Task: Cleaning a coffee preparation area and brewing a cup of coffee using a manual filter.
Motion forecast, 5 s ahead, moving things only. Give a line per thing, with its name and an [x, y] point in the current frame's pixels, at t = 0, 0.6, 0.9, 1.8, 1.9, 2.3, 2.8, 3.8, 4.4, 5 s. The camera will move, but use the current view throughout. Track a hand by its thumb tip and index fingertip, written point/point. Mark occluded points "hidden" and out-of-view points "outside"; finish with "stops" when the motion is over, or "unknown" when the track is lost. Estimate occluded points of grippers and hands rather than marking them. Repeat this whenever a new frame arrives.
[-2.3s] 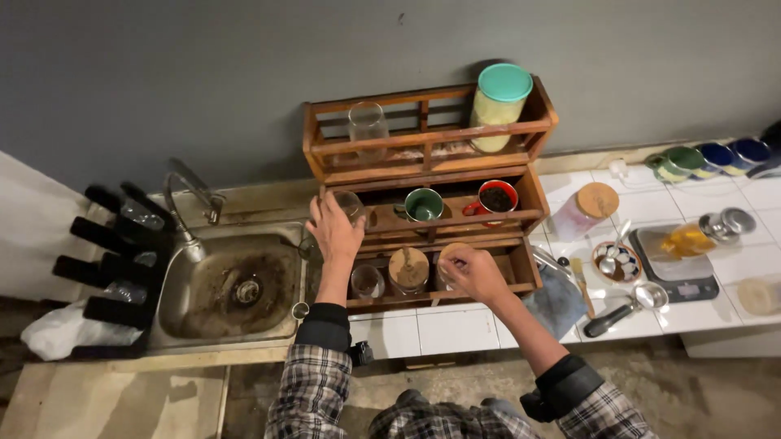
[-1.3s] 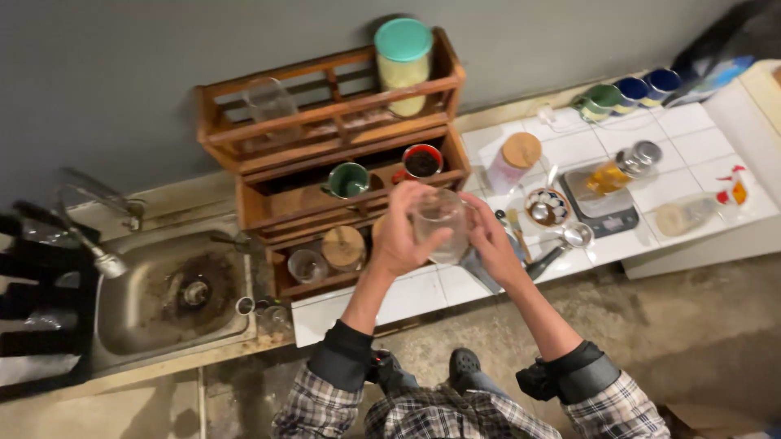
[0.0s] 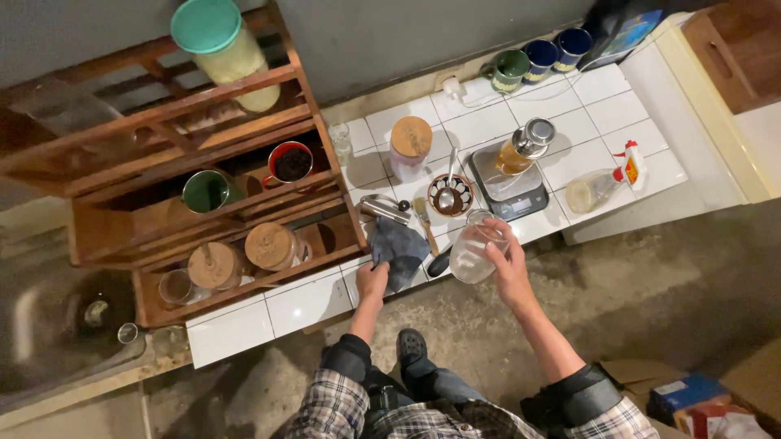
clear drinking glass: [477, 248] [452, 235] [459, 233] [451, 229] [447, 226] [461, 219] [447, 228] [447, 211] [450, 211] [452, 217]
blue-grey cloth: [398, 250] [413, 246] [440, 219] [429, 237] [430, 240] [442, 232] [420, 230] [425, 245] [422, 220] [421, 229]
left hand: [386, 265]/[384, 269] [418, 269]/[412, 241] [446, 235]/[433, 200] [417, 194]/[444, 186] [410, 194]/[441, 184] [448, 222]/[415, 183] [397, 197]/[425, 188] [385, 199]/[416, 201] [407, 206]/[427, 204] [408, 217]/[423, 204]
right hand: [486, 244]/[485, 222] [456, 228]/[455, 199] [462, 215]/[453, 193] [464, 215]/[463, 183] [457, 220]/[457, 183] [457, 191]/[453, 167] [452, 219]/[446, 183] [432, 220]/[456, 173] [435, 209]/[440, 176] [431, 210]/[439, 179]

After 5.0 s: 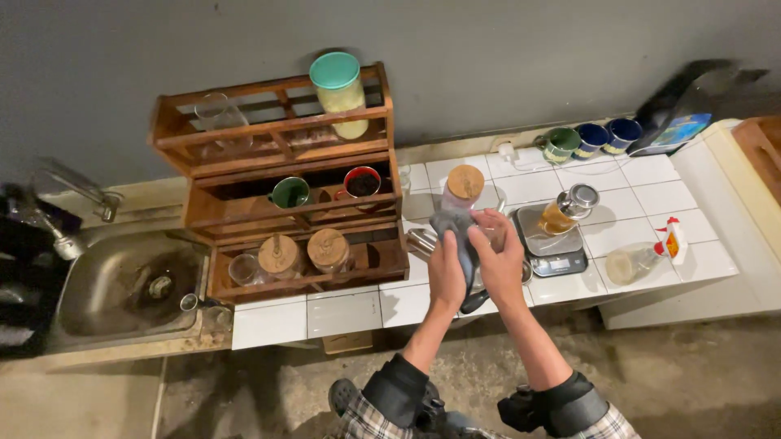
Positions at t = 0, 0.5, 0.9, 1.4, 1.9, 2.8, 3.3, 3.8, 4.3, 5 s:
clear drinking glass: [487, 241] [461, 245] [403, 259] [347, 292] [333, 290] [341, 286] stops
blue-grey cloth: [459, 248] [440, 266] [394, 302] [319, 323] [299, 327] [329, 327] [420, 295] [426, 272] [432, 263] [432, 263]
left hand: [450, 232]/[464, 228] [417, 240]/[437, 240] [369, 259]/[392, 275] [313, 288]/[315, 305] [298, 298]/[297, 315] [339, 322]/[329, 332] [419, 304]/[410, 283] [431, 293]/[420, 268] [348, 279]/[348, 291] [155, 401]/[149, 409]
right hand: [471, 230]/[481, 208] [443, 242]/[469, 215] [379, 266]/[401, 235] [335, 307]/[359, 273] [324, 304]/[345, 273] [344, 311]/[366, 274] [431, 302]/[432, 301] [450, 288]/[454, 303] [360, 283]/[372, 295] [173, 388]/[167, 376]

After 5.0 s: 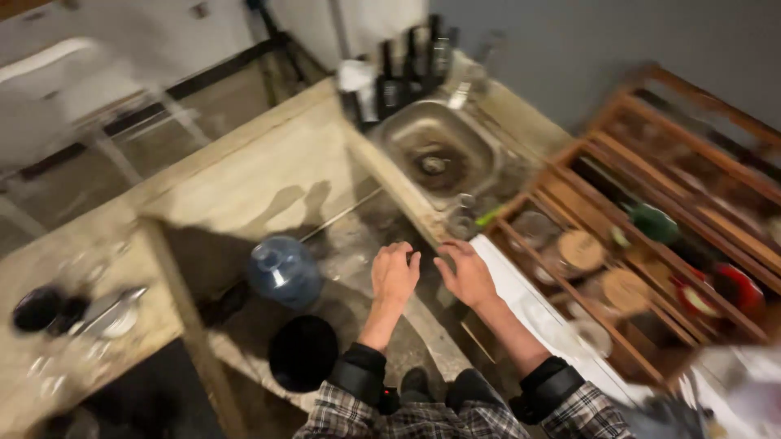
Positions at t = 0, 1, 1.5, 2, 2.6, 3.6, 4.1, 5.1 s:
white-lidded jar: [118, 320] [118, 320] [118, 320] [118, 320] [120, 334] [171, 275] [291, 221] [470, 290]
long metal spoon: [110, 311] [110, 311] [110, 311] [110, 311] [110, 311] [176, 275] [296, 225] [482, 298]
left hand: [417, 254]/[410, 253] [269, 265]/[249, 264] [216, 301]/[175, 309] [186, 345]/[135, 368] [187, 333]/[132, 361] [221, 295]/[177, 298] [319, 253]/[287, 227] [460, 319]/[459, 273]
right hand: [437, 262]/[440, 250] [297, 240]/[291, 226] [246, 265]/[236, 247] [196, 313]/[183, 294] [201, 304]/[190, 286] [244, 258]/[242, 242] [309, 229]/[320, 213] [497, 264]/[491, 270]

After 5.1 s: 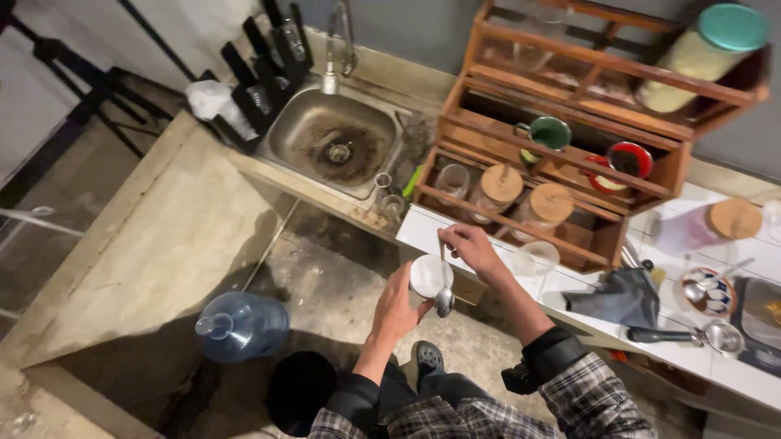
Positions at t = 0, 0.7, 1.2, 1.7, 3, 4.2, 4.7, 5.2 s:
blue-grey cloth: [620, 299] [620, 299] [620, 299] [620, 299] [620, 299] [630, 312] [717, 350] [656, 303]
white-lidded jar: [428, 277] [439, 243] [431, 226] [430, 223] [528, 266] outside outside [733, 300]
long metal spoon: [443, 276] [489, 186] [485, 182] [482, 183] [494, 192] stops
left hand: [432, 301]/[412, 259] [440, 267]/[420, 227] [430, 252]/[415, 212] [427, 252]/[416, 210] [505, 295]/[517, 243] [617, 314]/[635, 302] [750, 316]/[751, 289] [682, 253]/[691, 262]
right hand: [442, 232]/[439, 240] [531, 193]/[524, 201] [515, 199]/[507, 206] [510, 204]/[501, 209] [542, 261]/[529, 256] outside outside/[765, 306] [744, 296]/[735, 281]

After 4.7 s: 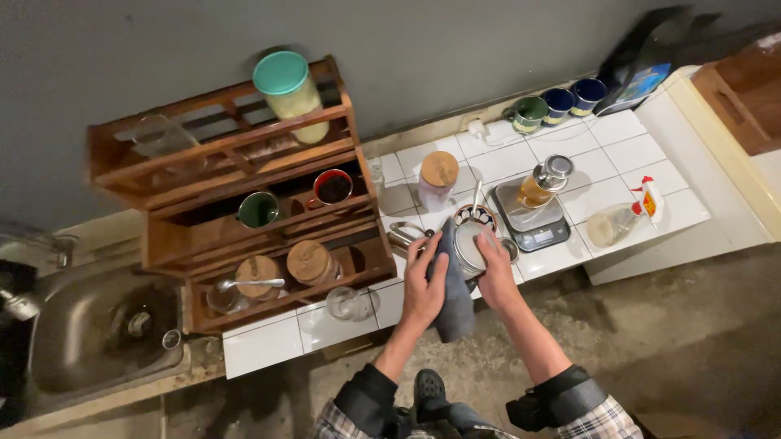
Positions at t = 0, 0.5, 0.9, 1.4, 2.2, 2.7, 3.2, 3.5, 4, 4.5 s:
blue-grey cloth: [453, 293] [408, 282] [379, 315] [368, 297] [376, 303] [370, 335] [390, 329] [394, 321] [377, 322] [295, 387]
white-lidded jar: [473, 248] [423, 259] [386, 268] [383, 276] [387, 263] [380, 289] [396, 286] [400, 283] [388, 305] [314, 345]
left hand: [446, 256]/[436, 234] [388, 237]/[405, 234] [356, 258]/[363, 244] [359, 247]/[375, 251] [355, 244]/[395, 258] [345, 266]/[391, 263] [367, 264]/[394, 262] [379, 255]/[405, 266] [372, 269]/[372, 285] [291, 338]/[289, 345]
right hand: [482, 235]/[469, 225] [428, 249]/[427, 235] [382, 262]/[398, 239] [355, 299]/[369, 264] [366, 272]/[389, 236] [370, 307]/[391, 264] [383, 303]/[397, 261] [387, 300]/[400, 258] [382, 332]/[390, 268] [315, 375]/[323, 310]

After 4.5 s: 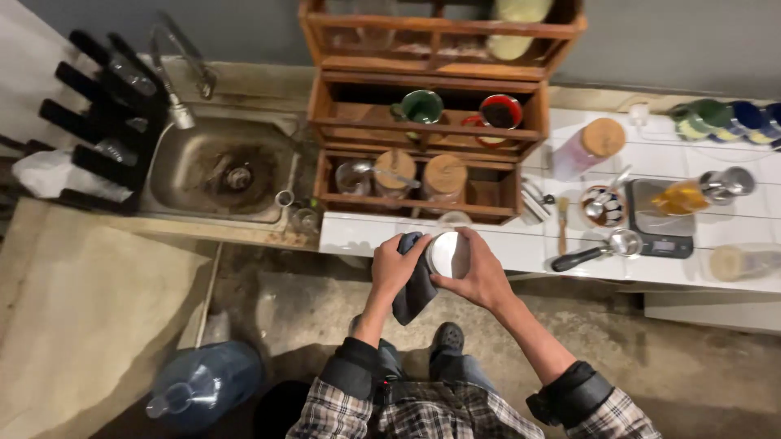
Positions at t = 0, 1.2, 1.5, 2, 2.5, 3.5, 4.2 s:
blue-grey cloth: [414, 283] [319, 272] [317, 270] [309, 264] [310, 266] [297, 284] [285, 261]
white-lidded jar: [448, 255] [326, 220] [327, 211] stops
long metal spoon: [384, 173] [384, 173] [384, 173] [384, 173] [391, 168] [338, 225] [340, 222]
left hand: [428, 239]/[415, 245] [324, 240]/[320, 233] [321, 239]/[316, 232] [309, 231]/[302, 229] [310, 233]/[304, 232] [293, 254]/[290, 254] [287, 228]/[280, 235]
right hand: [435, 281]/[462, 228] [334, 250]/[352, 212] [335, 249]/[355, 212] [428, 195]/[416, 204] [435, 179]/[427, 189] [367, 212]/[365, 227] [374, 207]/[370, 225]

